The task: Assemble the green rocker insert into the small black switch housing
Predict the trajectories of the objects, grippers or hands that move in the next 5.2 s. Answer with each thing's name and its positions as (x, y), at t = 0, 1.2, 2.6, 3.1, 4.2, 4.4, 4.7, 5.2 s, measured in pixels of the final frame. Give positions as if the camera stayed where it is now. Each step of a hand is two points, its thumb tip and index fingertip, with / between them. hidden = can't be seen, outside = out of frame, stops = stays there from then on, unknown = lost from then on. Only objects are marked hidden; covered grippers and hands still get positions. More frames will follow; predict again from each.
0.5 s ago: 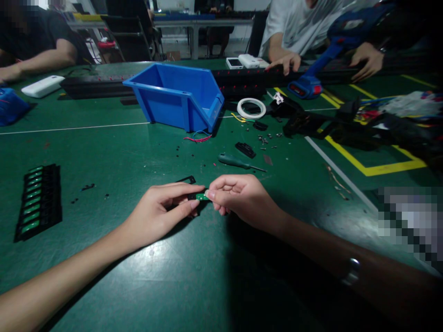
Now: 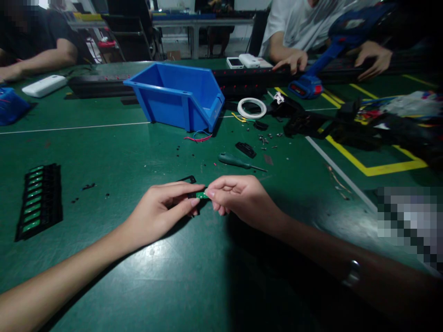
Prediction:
right hand: (207, 193)/(207, 199) (206, 192)/(209, 199) (205, 190)/(207, 196) (204, 190)/(208, 196) (211, 185)/(208, 186) (211, 192)/(202, 191) (211, 194)/(202, 197) (209, 198)/(202, 200)

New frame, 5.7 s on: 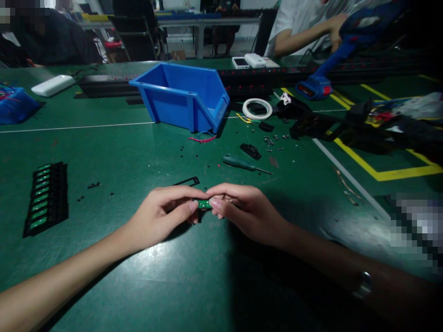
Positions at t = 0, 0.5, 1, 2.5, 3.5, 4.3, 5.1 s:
right hand: (213, 203)/(204, 201) (207, 213)/(202, 200) (207, 215)/(202, 202) (208, 216)/(203, 201) (211, 209)/(203, 202) stops

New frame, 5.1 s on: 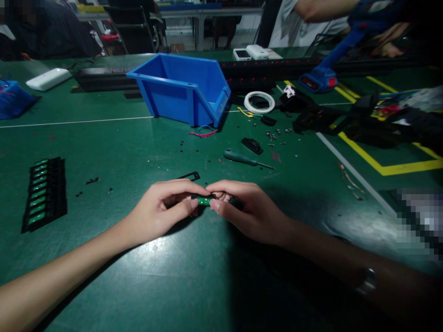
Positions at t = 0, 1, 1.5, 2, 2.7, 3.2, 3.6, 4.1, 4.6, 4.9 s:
small black switch housing with green insert: (204, 201) (205, 198) (201, 195) (219, 216) (212, 216) (211, 230) (211, 235) (210, 232) (210, 232) (213, 234)
black rectangular plastic frame: (188, 178) (188, 178) (188, 178) (188, 178) (181, 175) (202, 202) (202, 210) (205, 206) (206, 208) (212, 211)
left hand: (200, 202)/(210, 197) (201, 204)/(210, 195) (200, 206)/(201, 192) (160, 214)/(165, 198) (172, 192)/(176, 185) (190, 235)/(196, 220) (191, 240)/(198, 225) (192, 236)/(199, 220) (193, 239)/(200, 223) (195, 241)/(209, 226)
right hand: (212, 203)/(204, 198) (209, 207)/(204, 199) (207, 204)/(200, 199) (226, 222)/(217, 215) (224, 222)/(212, 214) (228, 232)/(218, 205) (229, 240)/(219, 229) (227, 231)/(217, 224) (228, 229)/(219, 226) (231, 224)/(222, 226)

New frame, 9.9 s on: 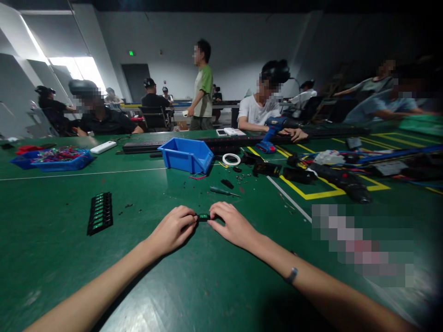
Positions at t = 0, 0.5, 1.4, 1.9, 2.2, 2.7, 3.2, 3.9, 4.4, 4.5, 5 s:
left hand: (196, 225)/(201, 225) (196, 226)/(198, 221) (197, 226)/(198, 222) (196, 224)/(198, 221) (195, 222)/(197, 219) (194, 222)/(197, 218) (192, 221)/(196, 215) (194, 225)/(197, 216) (196, 226)/(199, 219) stops
right hand: (210, 222)/(213, 220) (210, 223)/(210, 222) (207, 232)/(198, 225) (208, 232)/(197, 225) (208, 232)/(197, 215) (209, 224)/(199, 213) (211, 218)/(201, 211) (207, 222)/(201, 214) (205, 223)/(199, 217) stops

